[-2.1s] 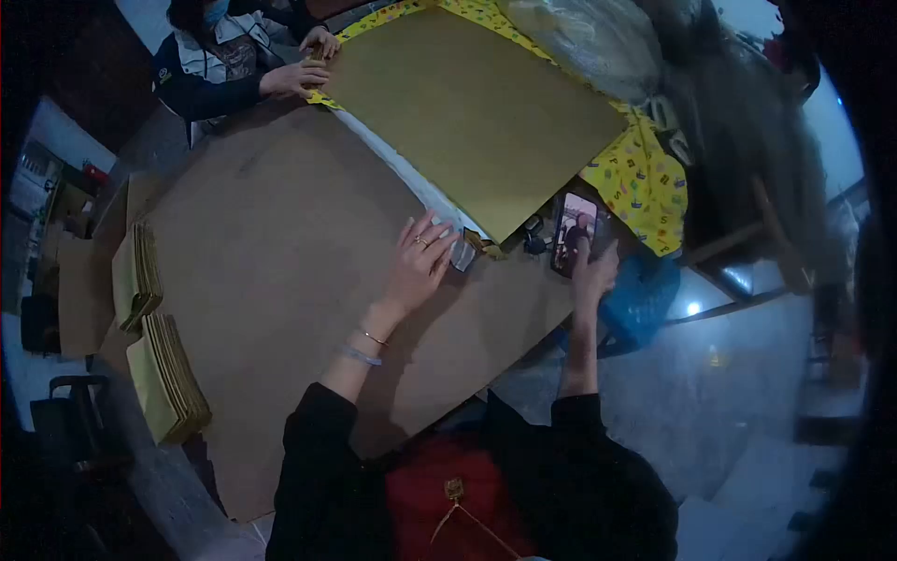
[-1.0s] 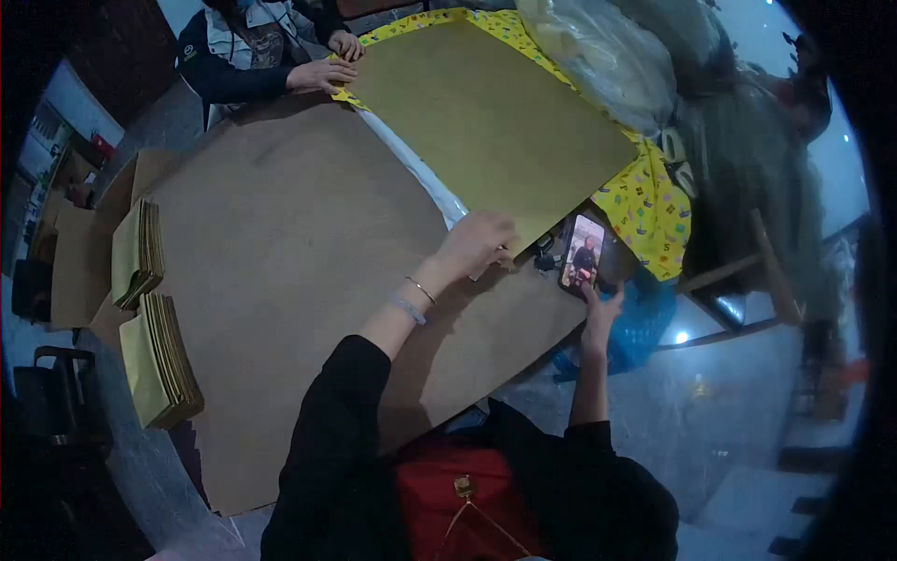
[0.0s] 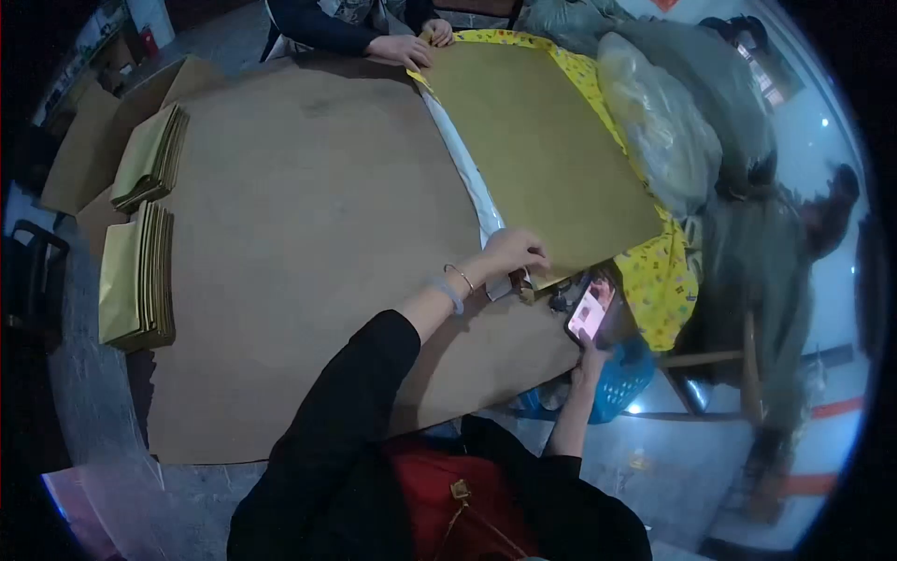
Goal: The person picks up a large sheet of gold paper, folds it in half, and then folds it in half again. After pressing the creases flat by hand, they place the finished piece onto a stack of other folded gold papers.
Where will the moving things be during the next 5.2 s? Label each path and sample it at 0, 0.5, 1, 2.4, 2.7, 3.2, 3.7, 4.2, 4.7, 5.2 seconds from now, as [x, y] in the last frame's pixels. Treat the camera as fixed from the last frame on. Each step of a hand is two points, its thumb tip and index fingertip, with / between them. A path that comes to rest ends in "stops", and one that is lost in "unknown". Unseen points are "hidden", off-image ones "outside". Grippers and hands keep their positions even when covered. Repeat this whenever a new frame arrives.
large gold paper sheet: [535, 151] [540, 149] [543, 146] [546, 153] [534, 154] [504, 153] [505, 153] [519, 158] [524, 187] [440, 341]
left hand: [547, 268]/[540, 261] [537, 228]/[526, 224] [535, 227]/[527, 226] [542, 256]/[534, 255] [550, 255]/[543, 252] [549, 233]/[541, 232] [561, 252]/[555, 248] [571, 292]/[568, 281] [493, 312]/[496, 282] [172, 433]/[163, 428]
right hand: [581, 329]/[612, 345] [584, 317]/[594, 305] [531, 291]/[541, 268] [620, 281]/[621, 276] [609, 281]/[611, 274] [571, 312]/[572, 290] [582, 289]/[577, 293] [594, 273]/[586, 285] [591, 309]/[629, 295] [642, 360]/[651, 352]

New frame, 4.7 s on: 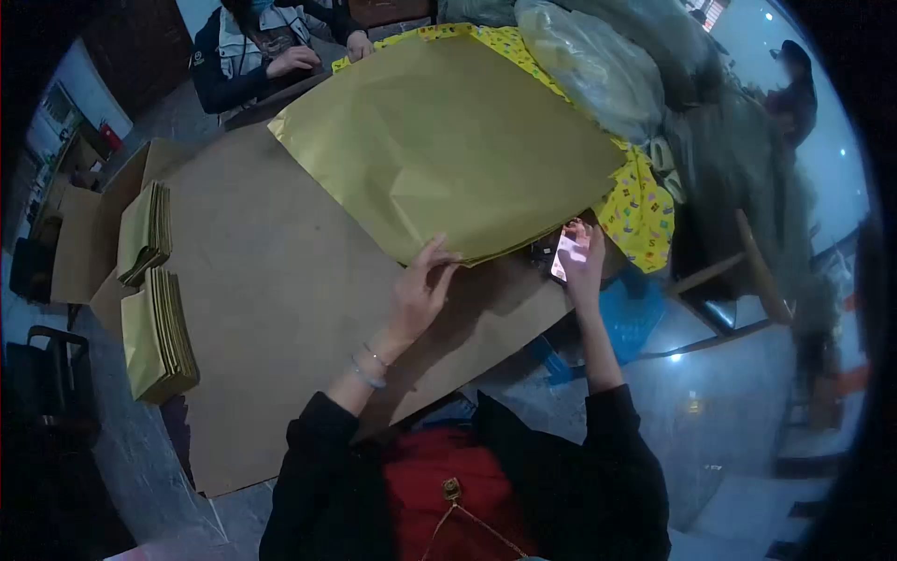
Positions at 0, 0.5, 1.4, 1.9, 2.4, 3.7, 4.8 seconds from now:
large gold paper sheet: [442, 151] [379, 314] [175, 326] [240, 232] [158, 264] [229, 270] [226, 321]
left hand: [450, 268]/[441, 239] [187, 416]/[177, 409] unknown
right hand: [562, 249]/[596, 225] [608, 271]/[614, 260] unknown

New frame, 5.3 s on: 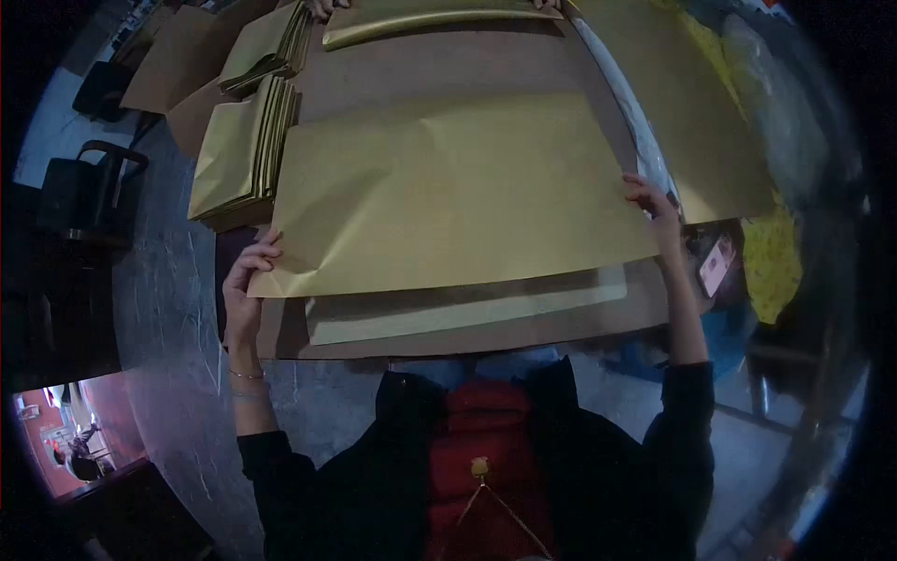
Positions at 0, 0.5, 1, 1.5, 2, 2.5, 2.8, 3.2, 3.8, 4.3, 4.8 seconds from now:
left hand: [276, 274]/[269, 270] [296, 289]/[302, 279] [348, 291]/[356, 278] [458, 303]/[454, 263] [454, 299]/[452, 272] stops
right hand: [626, 206]/[629, 195] [622, 202]/[617, 192] [614, 228]/[620, 202] [612, 225]/[619, 198] [612, 228]/[620, 198] [611, 226]/[622, 196] [612, 224]/[622, 196] [613, 224]/[622, 195] [611, 226]/[624, 202] [733, 215]/[736, 207] [723, 205]/[729, 193]

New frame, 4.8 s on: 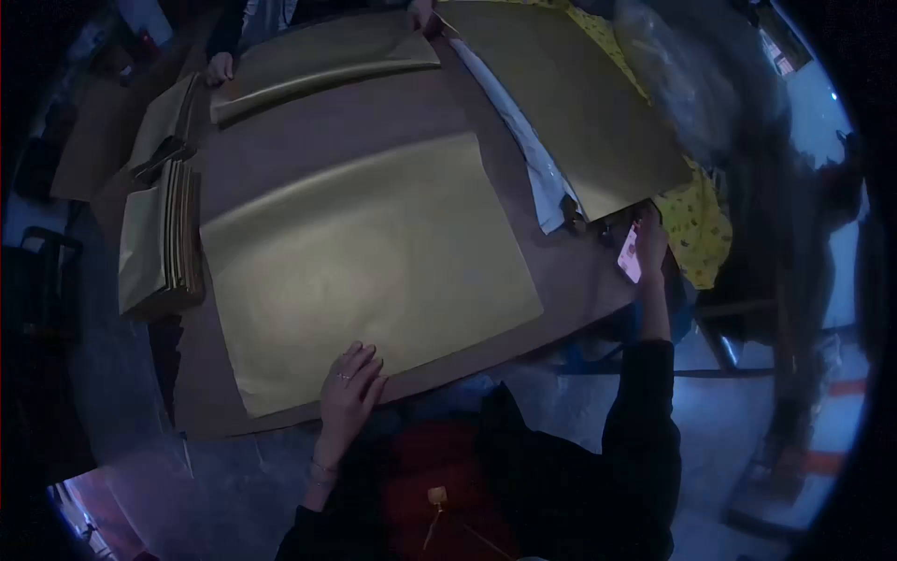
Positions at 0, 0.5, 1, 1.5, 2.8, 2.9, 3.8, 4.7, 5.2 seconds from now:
right hand: [641, 218]/[645, 205] [656, 209]/[658, 198] [630, 273]/[631, 265] [633, 267]/[634, 256] [617, 250]/[662, 248] [618, 246]/[662, 249] [401, 305]/[382, 275] [298, 251]/[295, 217] [298, 215]/[312, 178]

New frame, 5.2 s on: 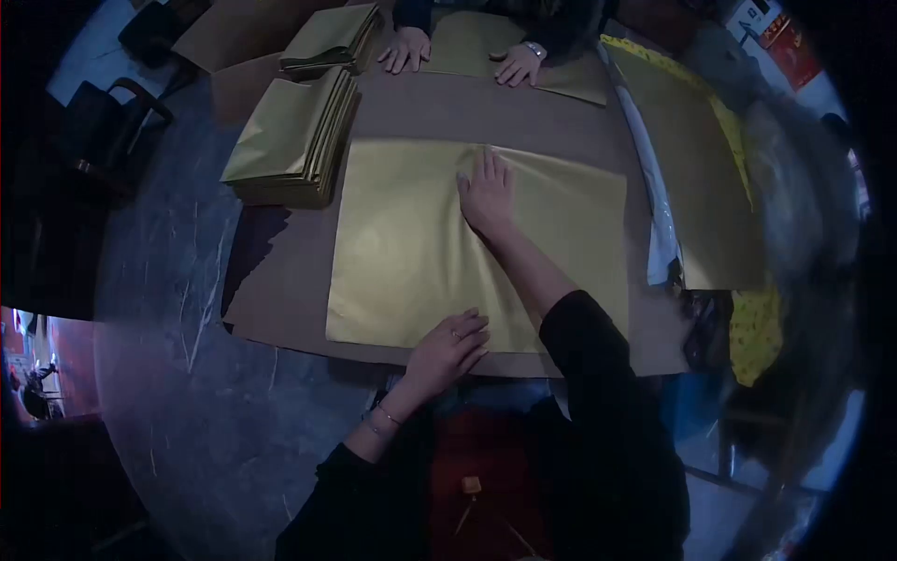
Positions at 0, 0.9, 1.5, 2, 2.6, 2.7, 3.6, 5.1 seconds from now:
large gold paper sheet: [479, 245] [474, 247] [470, 241] [474, 244] [485, 244] [485, 245] [488, 250] [537, 288]
left hand: [482, 352]/[485, 335] [483, 349]/[487, 334] [515, 279]/[514, 272] [538, 186]/[524, 156] [401, 156]/[377, 137] [402, 156]/[378, 136] [391, 155]/[373, 134] [468, 384]/[495, 360]
right hand: [460, 174]/[483, 149] [594, 180]/[614, 166] [596, 184]/[598, 171] [596, 183]/[598, 170] [601, 187]/[604, 173] [598, 186]/[599, 171] [594, 169]/[600, 163] [621, 372]/[610, 359]

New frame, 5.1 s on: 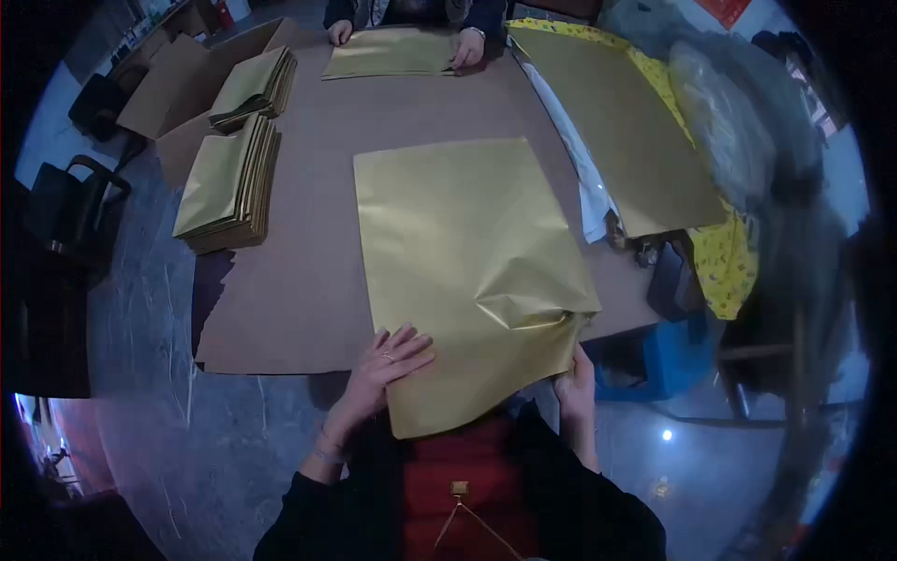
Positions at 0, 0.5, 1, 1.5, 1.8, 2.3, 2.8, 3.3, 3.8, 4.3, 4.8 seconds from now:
large gold paper sheet: [469, 273] [417, 290] [402, 269] [398, 248] stops
left hand: [415, 379]/[433, 349] [342, 378]/[364, 371] [312, 322]/[306, 305] [293, 301]/[305, 305] [309, 310]/[299, 305] [306, 300]/[297, 292] stops
right hand: [584, 338]/[569, 327] [539, 329]/[539, 286] [527, 299]/[529, 289] [508, 257]/[514, 260] [504, 248]/[514, 250] [501, 244]/[510, 230] stops

